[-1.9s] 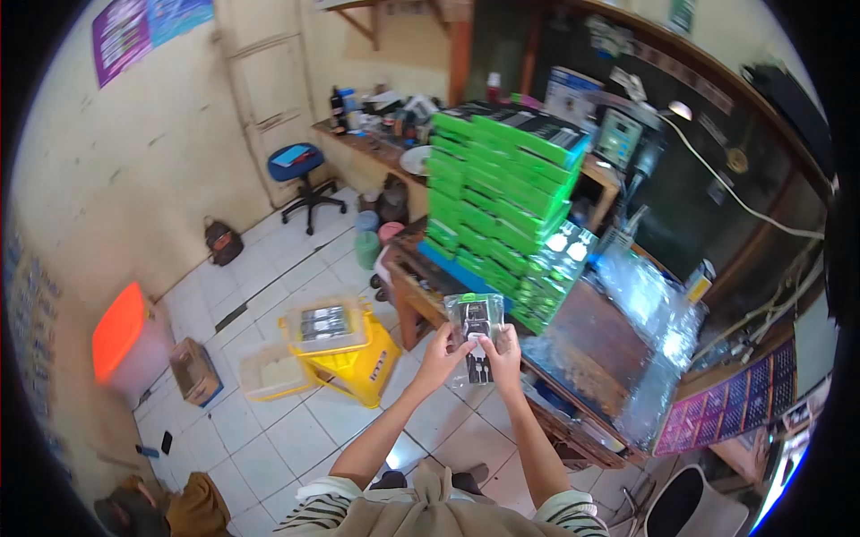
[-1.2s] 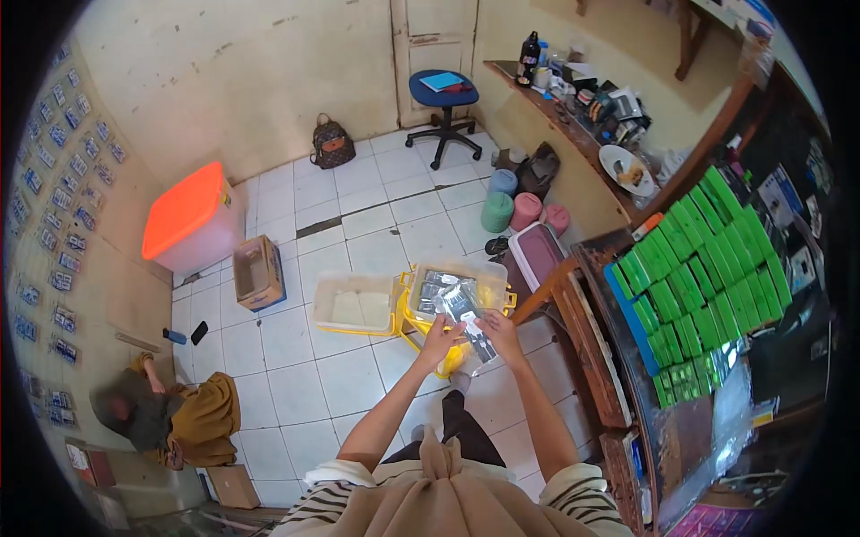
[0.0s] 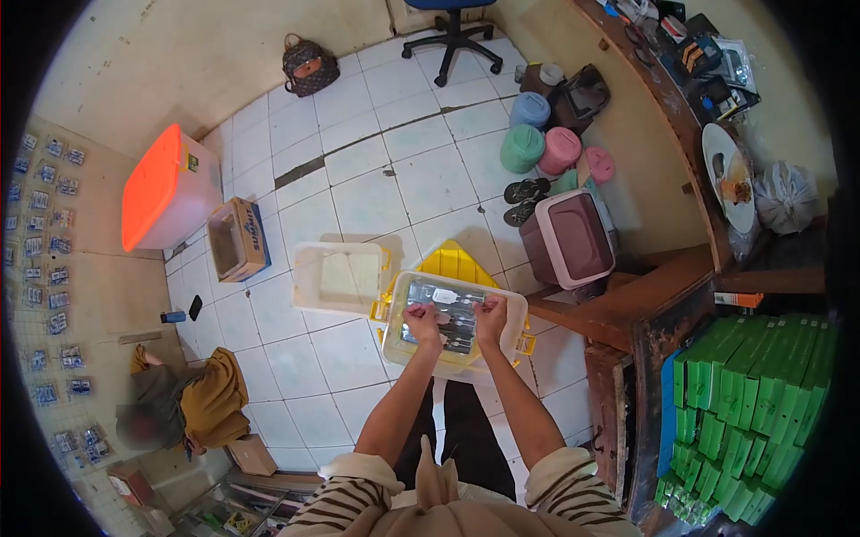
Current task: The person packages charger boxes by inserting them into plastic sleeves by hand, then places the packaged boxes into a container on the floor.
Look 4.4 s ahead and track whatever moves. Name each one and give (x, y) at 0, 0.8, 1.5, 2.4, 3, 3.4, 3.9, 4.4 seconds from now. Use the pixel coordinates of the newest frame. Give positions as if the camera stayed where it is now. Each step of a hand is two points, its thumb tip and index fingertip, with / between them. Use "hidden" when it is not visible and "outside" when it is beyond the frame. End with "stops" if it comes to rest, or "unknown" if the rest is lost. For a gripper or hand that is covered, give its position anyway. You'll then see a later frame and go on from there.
green and black charger box: (731, 486) (731, 486) (731, 486) (731, 485) (673, 519) (665, 516) stops
left hand: (431, 303)/(416, 305) (438, 424)/(441, 414) (496, 464)/(502, 458) (690, 535)/(709, 530) outside/(673, 529) (645, 536)/(663, 528) outside outside
right hand: (473, 303)/(486, 300) (511, 447)/(510, 443) (526, 512)/(526, 508) (711, 494)/(714, 482) (654, 533)/(660, 527) (647, 533)/(651, 530) outside outside

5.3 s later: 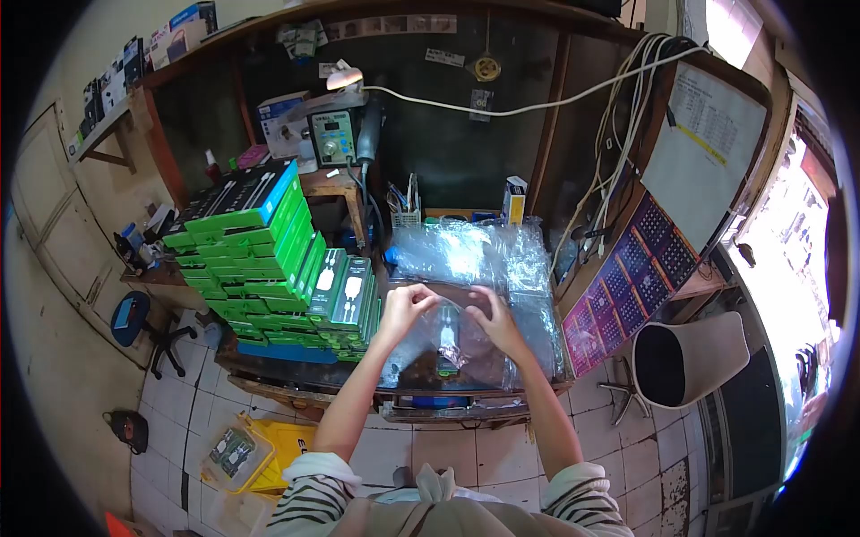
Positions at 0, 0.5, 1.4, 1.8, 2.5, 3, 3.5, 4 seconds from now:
green and black charger box: (449, 340) (449, 340) (449, 340) (449, 340) (447, 342) (471, 310) (495, 259) (469, 287)
clear plastic sleeve: (446, 330) (434, 354) (395, 375) (404, 376) (401, 374) (415, 364) (421, 358) (411, 364)
left hand: (436, 299)/(433, 298) (422, 306)/(414, 303) (392, 329)/(383, 325) (400, 327)/(394, 321) (406, 321)/(401, 315) (410, 329)/(405, 322) (430, 323)/(425, 315) (422, 334)/(416, 326)
right hand: (472, 306)/(477, 296) (446, 297)/(447, 297) (419, 321)/(422, 318) (428, 325)/(431, 321) (454, 344)/(432, 335) (453, 324)/(470, 297) (489, 273)/(497, 256) (459, 302)/(466, 278)

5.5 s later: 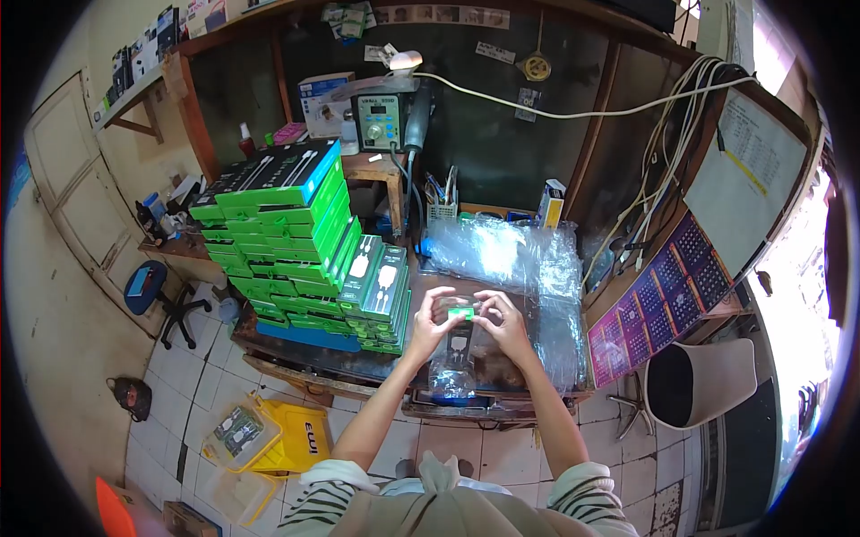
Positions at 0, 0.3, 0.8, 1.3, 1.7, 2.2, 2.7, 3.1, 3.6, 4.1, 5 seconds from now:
green and black charger box: (460, 336) (460, 336) (462, 331) (467, 324) (465, 325) (466, 317) (467, 321) (415, 361) (245, 450) (217, 445) (249, 438)
clear plastic sleeve: (456, 354) (455, 354) (463, 316) (464, 320) (465, 320) (463, 319) (467, 324) (416, 364) (244, 450) (216, 445) (249, 438)
left hand: (463, 315)/(458, 295) (452, 308)/(451, 304) (456, 256)/(456, 257) (462, 289)/(452, 268) (456, 288)/(451, 295) (447, 290)/(438, 284) (461, 328)/(449, 313) (411, 370)/(393, 355) (236, 451)/(238, 454) (212, 445)/(221, 455) (240, 438)/(245, 447)
right hand: (476, 319)/(483, 312) (466, 315)/(468, 308) (483, 267)/(483, 266) (476, 296)/(479, 297) (482, 283)/(483, 297) (462, 319)/(465, 295) (464, 330)/(470, 315) (414, 358)/(421, 349) (247, 448)/(249, 441) (219, 441)/(223, 435) (254, 427)/(257, 415)

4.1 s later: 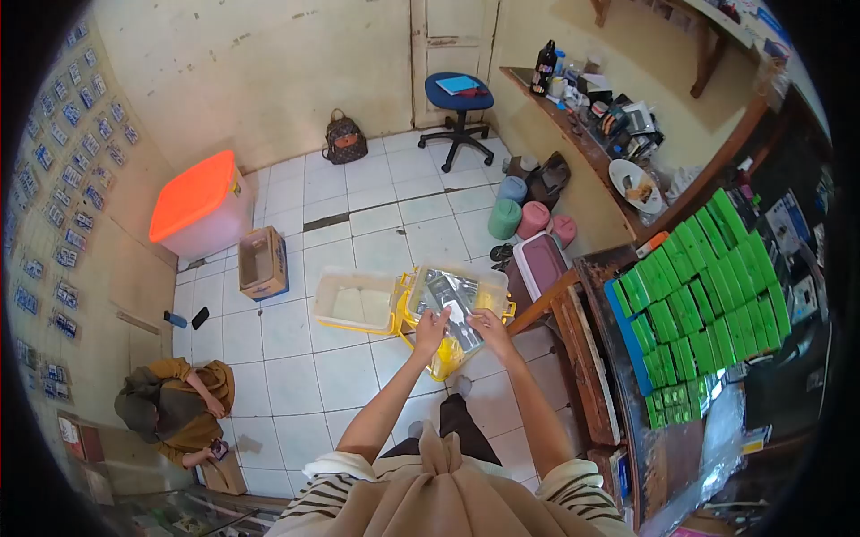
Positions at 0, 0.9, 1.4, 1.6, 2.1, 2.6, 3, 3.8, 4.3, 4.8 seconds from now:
green and black charger box: (717, 367) (717, 367) (717, 367) (717, 367) (717, 367) (717, 367) (717, 367) (727, 381) (687, 459) (678, 461)
left hand: (448, 306)/(441, 318) (440, 299)/(431, 306) (437, 299)/(428, 305) (446, 301)/(427, 289) (415, 392)/(418, 387) (520, 437)/(524, 436) (683, 405)/(692, 395) (719, 409)/(723, 401) (679, 468)/(686, 459) (681, 496)/(689, 493)
right hand: (467, 317)/(469, 312) (466, 309)/(478, 303) (469, 306)/(474, 303) (481, 309)/(482, 305) (511, 461)/(509, 458) (535, 501)/(536, 497) (695, 441)/(699, 433) (724, 408)/(729, 406) (676, 470)/(684, 472) (672, 512)/(679, 512)

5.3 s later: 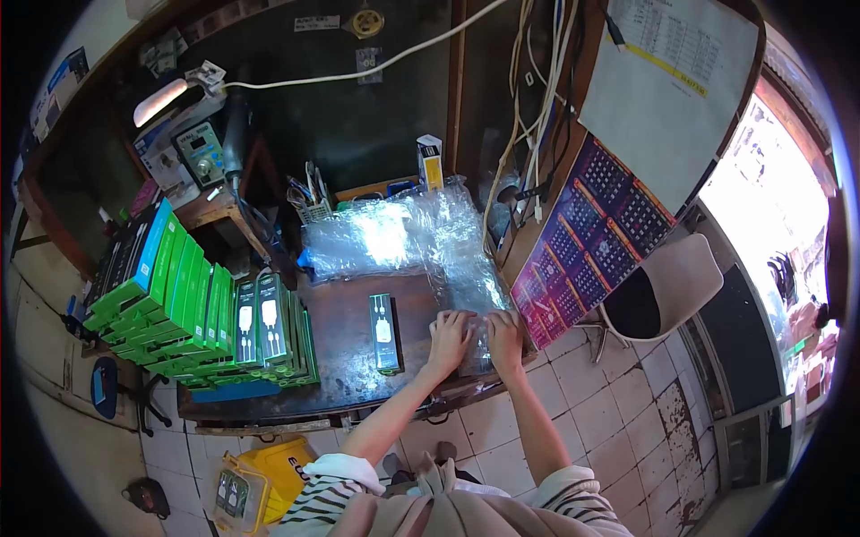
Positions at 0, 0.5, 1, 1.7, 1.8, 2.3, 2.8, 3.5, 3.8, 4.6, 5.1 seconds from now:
green and black charger box: (384, 333) (384, 333) (384, 333) (384, 333) (384, 333) (384, 333) (384, 333) (383, 338) (383, 323) (367, 260) (378, 246)
clear plastic sleeve: (470, 302) (431, 306) (394, 339) (335, 381) (327, 388) (310, 386) (328, 390) (332, 378) (330, 383) (342, 388) (335, 387)
left hand: (472, 329)/(472, 314) (420, 295)/(400, 273) (392, 356)/(378, 320) (329, 339)/(324, 332) (327, 341)/(321, 333) (316, 343)/(310, 335) (324, 356)/(312, 351) (316, 334)/(315, 328) (308, 335)/(307, 328) (325, 342)/(324, 335) (318, 343)/(316, 335)
right hand: (486, 322)/(487, 321) (448, 345)/(446, 339) (405, 302)/(415, 282) (361, 338)/(359, 304) (354, 342)/(352, 303) (342, 334)/(347, 322) (353, 324)/(364, 314) (383, 328)/(365, 325) (397, 323)/(380, 309) (345, 290)/(360, 249) (349, 277)/(365, 244)

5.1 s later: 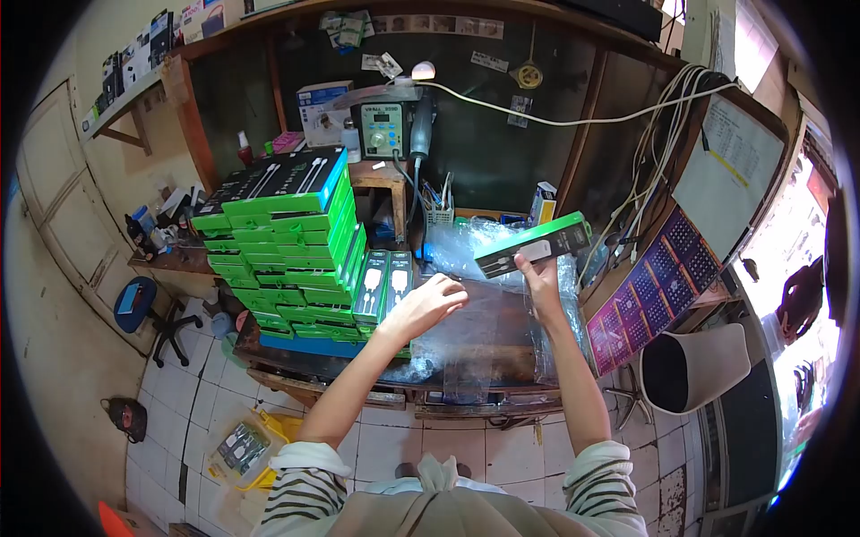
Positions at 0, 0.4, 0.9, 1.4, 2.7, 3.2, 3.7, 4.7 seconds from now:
green and black charger box: (532, 246) (512, 261) (506, 259) (491, 275) (463, 316) (464, 330) (474, 311) (475, 315)
clear plastic sleeve: (466, 346) (464, 347) (453, 337) (455, 344) (449, 343) (468, 313) stops
left hand: (458, 309)/(461, 301) (457, 306)/(461, 299) (472, 301)/(454, 255) (474, 306)/(458, 268) (456, 302)/(450, 287) (457, 258)/(456, 257) (462, 260)/(462, 260) (464, 285)/(455, 283)
right hand: (513, 259)/(525, 240) (498, 276)/(514, 248) (491, 277)/(512, 241) (490, 271)/(519, 232) (484, 297)/(490, 297) (508, 262)/(512, 265) (500, 284)/(510, 271) (488, 286)/(493, 284)

